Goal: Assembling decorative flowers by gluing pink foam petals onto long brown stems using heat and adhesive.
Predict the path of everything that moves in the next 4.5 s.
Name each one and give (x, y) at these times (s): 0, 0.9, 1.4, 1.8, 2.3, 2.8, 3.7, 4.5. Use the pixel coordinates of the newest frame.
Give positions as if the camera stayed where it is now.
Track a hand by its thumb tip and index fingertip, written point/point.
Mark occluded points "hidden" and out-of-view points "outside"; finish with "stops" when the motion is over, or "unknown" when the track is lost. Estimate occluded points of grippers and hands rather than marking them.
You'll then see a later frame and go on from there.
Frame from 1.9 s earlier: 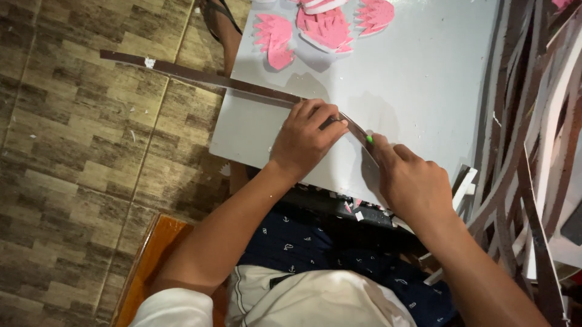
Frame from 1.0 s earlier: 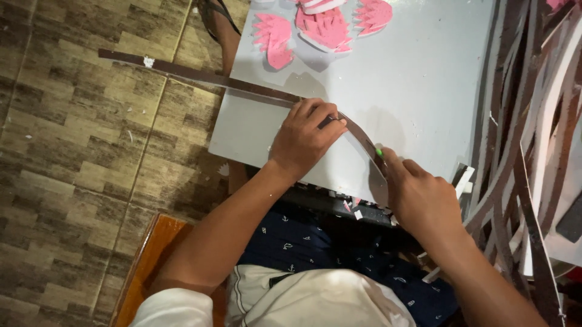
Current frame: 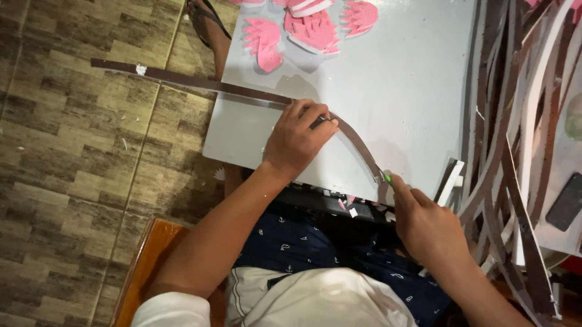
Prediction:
long brown foam stem strip: (250, 93) (255, 94) (262, 92) (254, 116) (249, 114) (260, 110) stops
green craft knife: (387, 178) (362, 116) (367, 108) (367, 104) (439, 95) (413, 137) (406, 137) (421, 155)
thin white foam offcut: hidden hidden (347, 110) (350, 113) (405, 102) stops
left hand: (331, 120)/(326, 129) (328, 124)/(331, 126) (332, 122)/(331, 116) (323, 114)/(330, 108) (315, 111)/(330, 100) (370, 130)/(379, 129) (368, 129)/(374, 130) (359, 124)/(377, 127)
right hand: (403, 205)/(394, 175) (351, 131)/(353, 131) (363, 122)/(366, 123) (370, 117)/(372, 115) (437, 108)/(435, 95) (427, 150)/(420, 137) (426, 147)/(414, 136) (449, 178)/(428, 148)

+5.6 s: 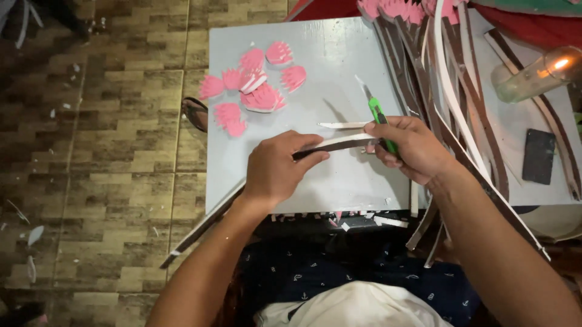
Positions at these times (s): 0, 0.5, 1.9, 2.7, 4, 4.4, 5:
long brown foam stem strip: (238, 193) (316, 146) (253, 147) (278, 159) (239, 154) stops
green craft knife: (379, 118) (383, 122) (377, 199) (374, 140) (361, 160) (353, 159) (364, 168)
thin white foam offcut: (344, 125) (344, 125) (335, 195) stops
left hand: (321, 152)/(318, 139) (323, 158)/(323, 138) (241, 173)/(243, 158) (271, 169)/(277, 156) (321, 156)/(324, 160) stops
right hand: (367, 126)/(368, 138) (369, 140)/(367, 129) (371, 212)/(378, 209) (377, 150)/(377, 146) (384, 176)/(365, 155) (376, 173)/(355, 156) (389, 180)/(369, 163)

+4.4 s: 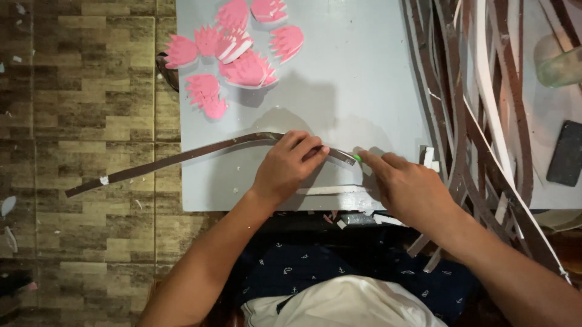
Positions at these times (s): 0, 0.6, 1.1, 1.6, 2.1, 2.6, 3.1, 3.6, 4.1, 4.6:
long brown foam stem strip: (216, 147) (218, 150) (229, 168) (331, 134) (275, 157) (314, 143) (259, 117) (264, 225) (261, 234) (260, 237)
green craft knife: (357, 158) (371, 169) (428, 148) (396, 108) (460, 46) (410, 119) (386, 126) (379, 126) (354, 117) (350, 108)
left hand: (317, 151)/(323, 152) (316, 150)/(322, 151) (315, 145)/(325, 150) (343, 135)/(344, 120) (396, 45)/(381, 11) outside outside (326, 111)/(326, 102) (325, 114)/(338, 98) (326, 117)/(338, 101)
right hand: (384, 177)/(361, 154) (399, 187)/(376, 163) (426, 161)/(420, 150) (385, 112)/(382, 115) (461, 49)/(443, 33) (414, 123)/(394, 111) (388, 152)/(379, 137) (376, 149)/(382, 123) (354, 138)/(356, 108) (356, 137)/(355, 108)

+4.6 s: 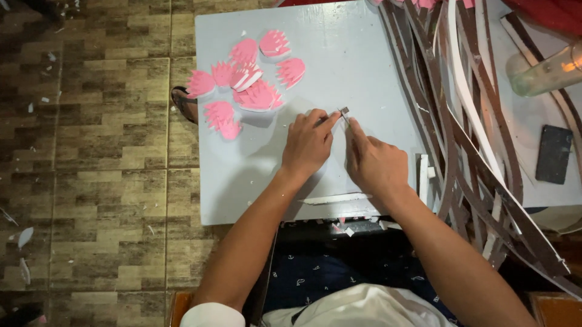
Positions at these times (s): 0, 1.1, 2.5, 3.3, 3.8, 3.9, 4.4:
long brown foam stem strip: (272, 245) (269, 258) (193, 184) (342, 297) (305, 263) (346, 235) (373, 224)
green craft knife: (347, 124) (354, 141) (351, 179) stops
pink foam flower: (290, 71) (290, 71) (291, 78) (417, 82) (462, 36) (463, 47) (446, 52)
left hand: (326, 132)/(337, 118) (327, 132)/(337, 118) (187, 35)/(183, 14) (307, 55)/(303, 4) (373, 16)/(378, 13) (396, 87)/(397, 69) (404, 99)/(405, 82)
right hand: (354, 147)/(352, 122) (360, 167)/(359, 145) (291, 86)/(297, 69) (412, 109)/(406, 99) (465, 72)/(459, 79) (465, 75)/(458, 77) (450, 79)/(449, 81)

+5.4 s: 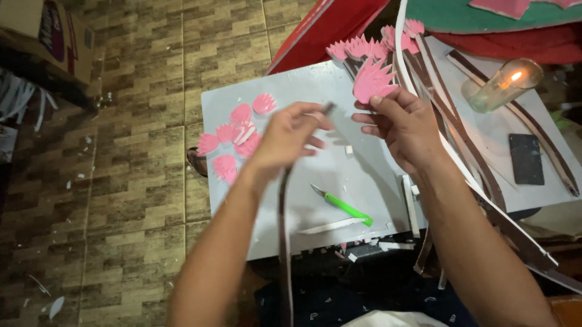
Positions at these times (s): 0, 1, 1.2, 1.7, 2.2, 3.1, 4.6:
long brown foam stem strip: (283, 209) (277, 197) stops
green craft knife: (345, 206) (345, 206) (333, 203) (337, 204) (342, 210) (342, 210) (340, 154)
pink foam flower: (374, 82) (341, 158) (316, 175) (317, 161) (329, 156) (330, 152) (330, 142)
left hand: (320, 117)/(322, 112) (324, 146)/(321, 130) (316, 172)/(310, 161) (316, 163)/(309, 148) (328, 159)/(325, 145) (328, 157)/(322, 145) (332, 145)/(325, 137)
right hand: (370, 103)/(372, 103) (345, 168)/(346, 174) (328, 211)/(332, 202) (345, 233)/(348, 216) (487, 151)/(532, 156) unknown

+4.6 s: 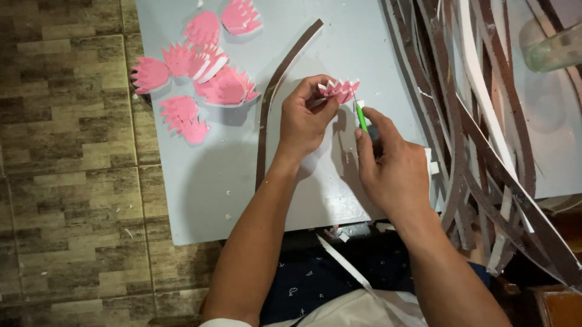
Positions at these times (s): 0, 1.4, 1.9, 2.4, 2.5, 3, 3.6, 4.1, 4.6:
green craft knife: (361, 117) (365, 113) (361, 112) (416, 87) (417, 91) (388, 133) (354, 195) stops
black rectangular sanding block: hidden (372, 151) (372, 151) (372, 151) (372, 151) (372, 151) (372, 151) (397, 148) (400, 134)
left hand: (342, 95)/(334, 82) (338, 100)/(333, 84) (341, 101)/(334, 85) (341, 100)/(333, 83) (340, 100)/(333, 83) (335, 91)/(333, 79) (335, 94)/(328, 65) (337, 99)/(326, 69) (343, 107)/(336, 90)
right hand: (363, 133)/(363, 113) (372, 128)/(367, 111) (368, 126)/(362, 110) (418, 107)/(410, 83) (411, 103)/(408, 85) (382, 148)/(378, 124) (372, 168)/(382, 142) (391, 159)/(411, 112) (393, 114)/(387, 99)

